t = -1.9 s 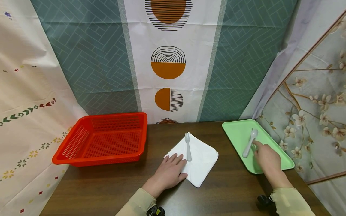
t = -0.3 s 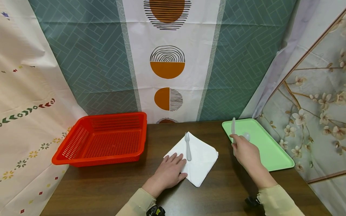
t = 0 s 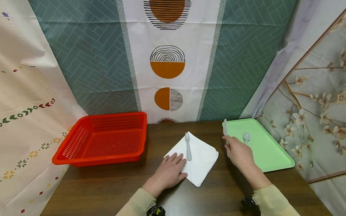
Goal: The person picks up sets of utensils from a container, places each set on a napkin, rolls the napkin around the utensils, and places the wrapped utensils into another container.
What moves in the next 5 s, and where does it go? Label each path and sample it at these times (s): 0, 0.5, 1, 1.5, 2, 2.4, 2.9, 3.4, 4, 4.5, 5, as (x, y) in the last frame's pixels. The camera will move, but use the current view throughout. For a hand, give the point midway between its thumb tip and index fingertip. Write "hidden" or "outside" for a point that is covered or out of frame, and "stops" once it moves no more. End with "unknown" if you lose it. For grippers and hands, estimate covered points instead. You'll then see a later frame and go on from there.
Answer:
gray plastic knife: (226, 134) (214, 136) (204, 138) (197, 141) (194, 142) (194, 143) stops
right hand: (224, 142) (212, 144) (201, 147) (195, 149) (193, 148) (193, 148) (194, 150) (194, 156) stops

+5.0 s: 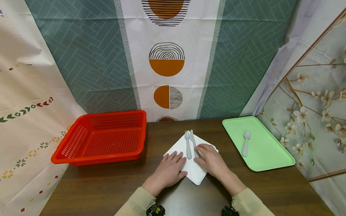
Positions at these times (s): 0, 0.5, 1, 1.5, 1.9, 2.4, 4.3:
right hand: (194, 154) (201, 150) (210, 146) (218, 143) (225, 143) (230, 144) (240, 146)

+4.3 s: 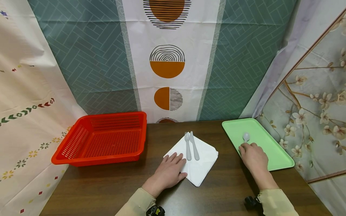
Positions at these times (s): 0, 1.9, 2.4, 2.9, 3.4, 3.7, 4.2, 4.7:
gray plastic spoon: (246, 142) (245, 143) (243, 142) (239, 139) (229, 138) (220, 139) (208, 141) (204, 144)
right hand: (239, 148) (244, 149) (244, 145) (240, 143) (231, 143) (222, 144) (211, 146) (206, 147)

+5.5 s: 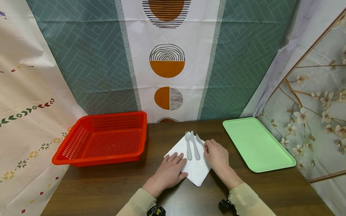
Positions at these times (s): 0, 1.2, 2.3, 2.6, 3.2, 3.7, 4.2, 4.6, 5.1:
right hand: (205, 150) (200, 151) (201, 155) (201, 155) (200, 154) (200, 152) (199, 156) stops

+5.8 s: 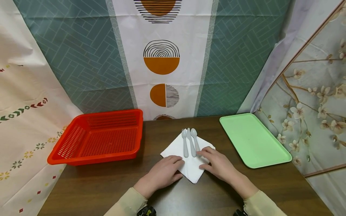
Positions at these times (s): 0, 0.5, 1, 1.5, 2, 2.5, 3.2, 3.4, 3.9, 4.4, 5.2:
left hand: (181, 170) (180, 171) (180, 171) (181, 169) (181, 168) (181, 160) (176, 153) (176, 152) (175, 152) (175, 151) (178, 149)
right hand: (197, 160) (200, 167) (201, 166) (202, 163) (203, 161) (200, 157) (201, 153) (201, 152) (201, 153) (201, 152) (198, 153)

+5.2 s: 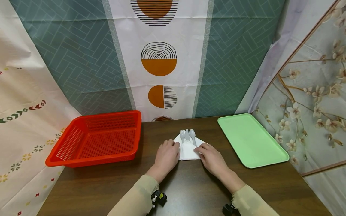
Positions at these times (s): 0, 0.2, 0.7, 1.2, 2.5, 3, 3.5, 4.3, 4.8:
left hand: (177, 150) (183, 153) (192, 160) (195, 162) (195, 162) (195, 162) (195, 162) (194, 162) (190, 162)
right hand: (196, 153) (196, 153) (196, 152) (198, 151) (208, 154) (206, 157) (204, 154) (195, 153) (193, 156)

